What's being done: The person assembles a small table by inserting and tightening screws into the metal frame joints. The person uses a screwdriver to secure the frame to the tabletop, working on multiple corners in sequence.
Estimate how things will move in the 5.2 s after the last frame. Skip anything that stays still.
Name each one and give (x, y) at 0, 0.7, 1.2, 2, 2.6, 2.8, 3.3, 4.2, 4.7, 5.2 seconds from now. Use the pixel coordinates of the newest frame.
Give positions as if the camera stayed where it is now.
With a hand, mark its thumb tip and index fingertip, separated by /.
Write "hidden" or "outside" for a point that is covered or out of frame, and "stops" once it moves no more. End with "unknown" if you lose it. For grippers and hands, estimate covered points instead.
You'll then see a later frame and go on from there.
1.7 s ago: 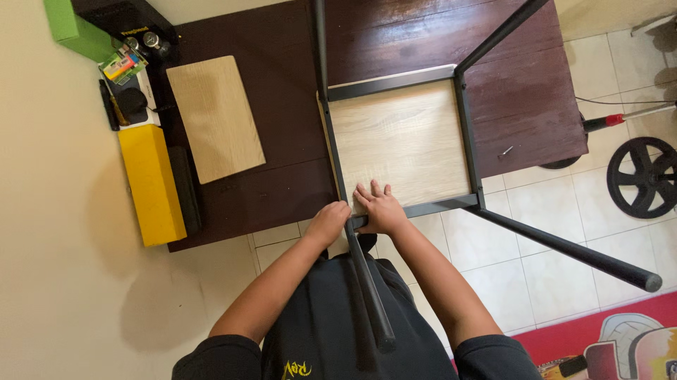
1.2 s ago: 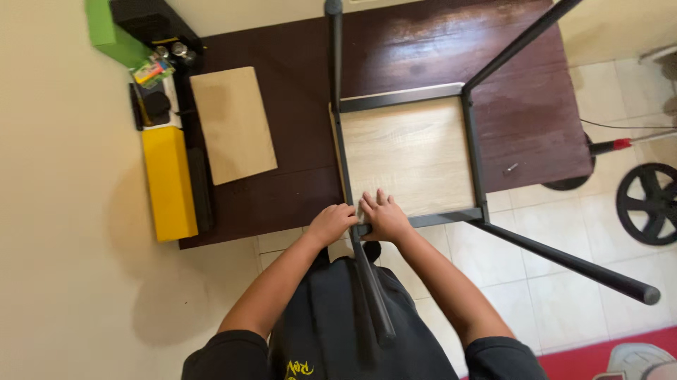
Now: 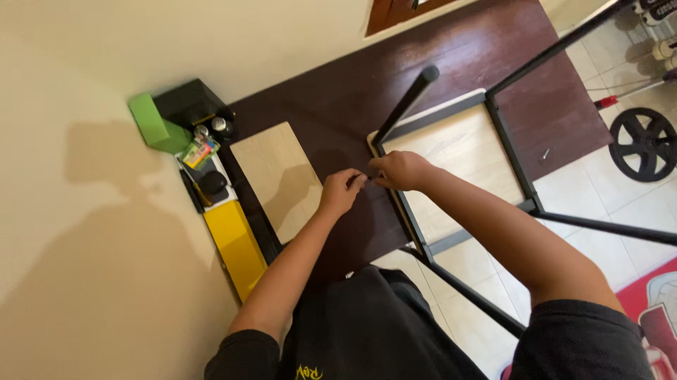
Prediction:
silver screw: (373, 175) (375, 176) (383, 168) (392, 159) (393, 152) (393, 149) hidden hidden hidden hidden
small black hex key: (358, 177) (359, 180) (366, 187) (402, 155) (403, 150) (402, 149) (401, 153) (398, 161) (393, 161) hidden
left hand: (364, 177)/(363, 178) (372, 176)/(373, 179) (374, 187)/(374, 183) (366, 172)/(364, 165) (378, 155)/(377, 132) (377, 145)/(378, 132) (384, 144)/(384, 134) (376, 145)/(379, 135) (383, 163)/(381, 145) (380, 164)/(383, 146)
right hand: (377, 183)/(374, 171) (377, 180)/(380, 176) (374, 185)/(374, 181) (398, 157)/(397, 153) (399, 155)/(399, 145) (398, 150)/(396, 144) (395, 167)/(392, 157) (391, 159)/(392, 153) (387, 161)/(390, 154) (388, 156)/(386, 150)

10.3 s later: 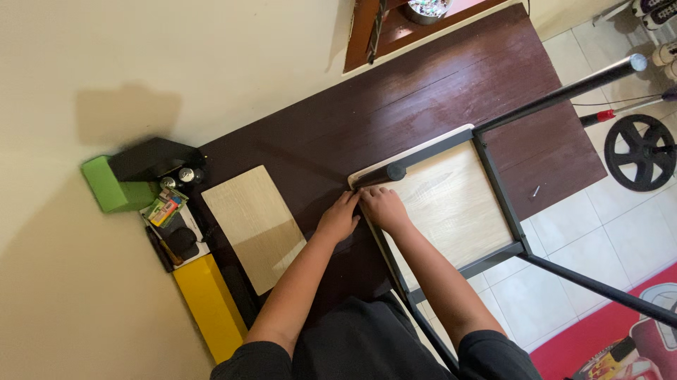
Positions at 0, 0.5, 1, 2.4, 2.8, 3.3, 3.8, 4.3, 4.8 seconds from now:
left hand: (358, 217)/(357, 189) (357, 221)/(359, 186) (356, 221)/(358, 185) (361, 192)/(355, 180) (361, 191)/(355, 178) (361, 191)/(354, 177) (354, 197)/(349, 179) (369, 266)/(373, 251) (416, 371)/(414, 366)
right hand: (362, 201)/(364, 191) (362, 198)/(371, 195) (362, 197)/(366, 195) (359, 200)/(366, 204) (358, 204)/(365, 204) (359, 202)/(366, 200) (359, 195)/(365, 202) (375, 253)/(375, 250) (434, 346)/(434, 339)

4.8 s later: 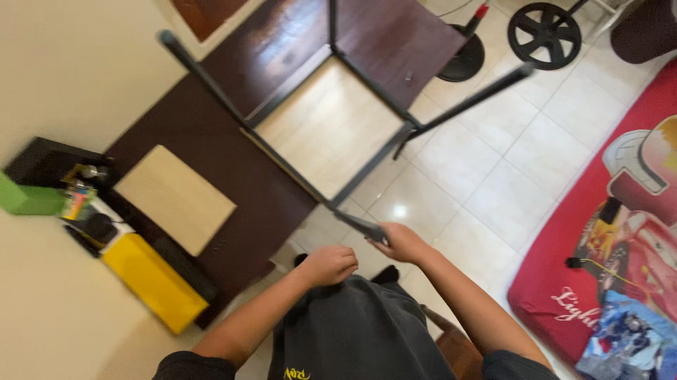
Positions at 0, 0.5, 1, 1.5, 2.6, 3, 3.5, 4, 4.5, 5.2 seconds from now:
silver screw: (408, 78) (408, 78) (408, 78) hidden (465, 46) (461, 46) (457, 47) (453, 47) (462, 47) hidden
left hand: (356, 269)/(353, 266) (426, 180)/(425, 178) (454, 104)/(453, 103) (449, 98)/(430, 74) stops
right hand: (371, 243)/(372, 239) (453, 178)/(449, 178) (494, 75)/(495, 78) (458, 30)/(450, 27) (464, 59)/(455, 62) (452, 65)/(455, 65) (465, 68)/(453, 67) (442, 59)/(441, 54) (456, 62)/(457, 54) (470, 62)/(453, 61)

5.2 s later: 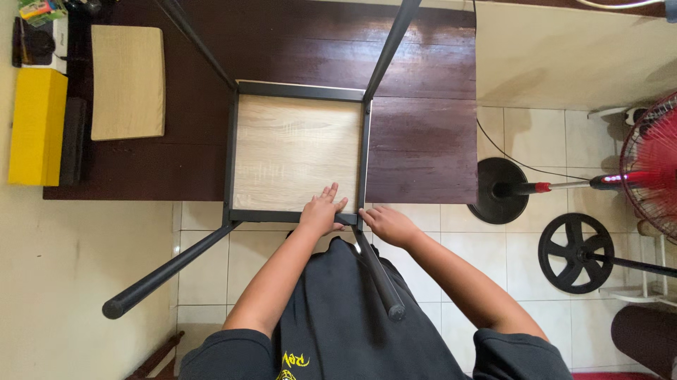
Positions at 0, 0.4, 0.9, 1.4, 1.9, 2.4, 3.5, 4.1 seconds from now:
right hand: (371, 223)/(360, 210) (358, 218)/(363, 213) (358, 209)/(358, 196) (363, 211)/(370, 203) (362, 211)/(372, 215) (359, 210)/(370, 213) (359, 210)/(373, 223) (365, 213)/(370, 215)

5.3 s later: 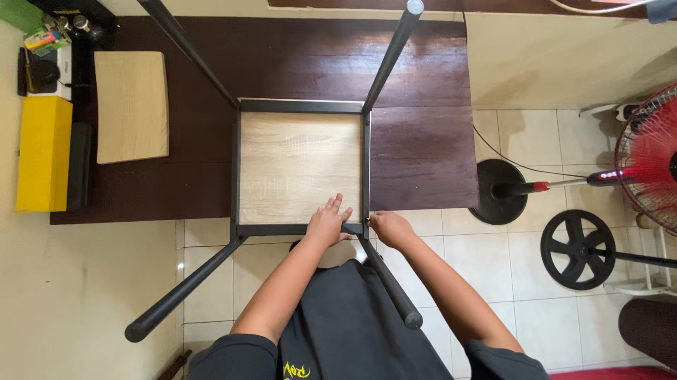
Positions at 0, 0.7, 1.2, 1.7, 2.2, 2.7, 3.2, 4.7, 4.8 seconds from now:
small black hex key: (369, 220) (372, 219) (374, 219) (374, 220) (373, 218) hidden hidden (435, 174) (432, 169)
left hand: (349, 240)/(351, 208) (351, 240)/(354, 208) (351, 240)/(354, 209) (352, 240)/(354, 208) (352, 239)/(355, 207) (352, 239)/(355, 207) (351, 240)/(354, 208) (360, 234)/(351, 227) (362, 242)/(354, 241)
right hand: (370, 223)/(374, 224) (373, 221)/(374, 226) (373, 220)/(371, 228) (374, 221)/(373, 227) (374, 221)/(373, 223) (375, 223)/(374, 220) (382, 227)/(377, 226) (432, 179)/(428, 174) (436, 174)/(427, 169)

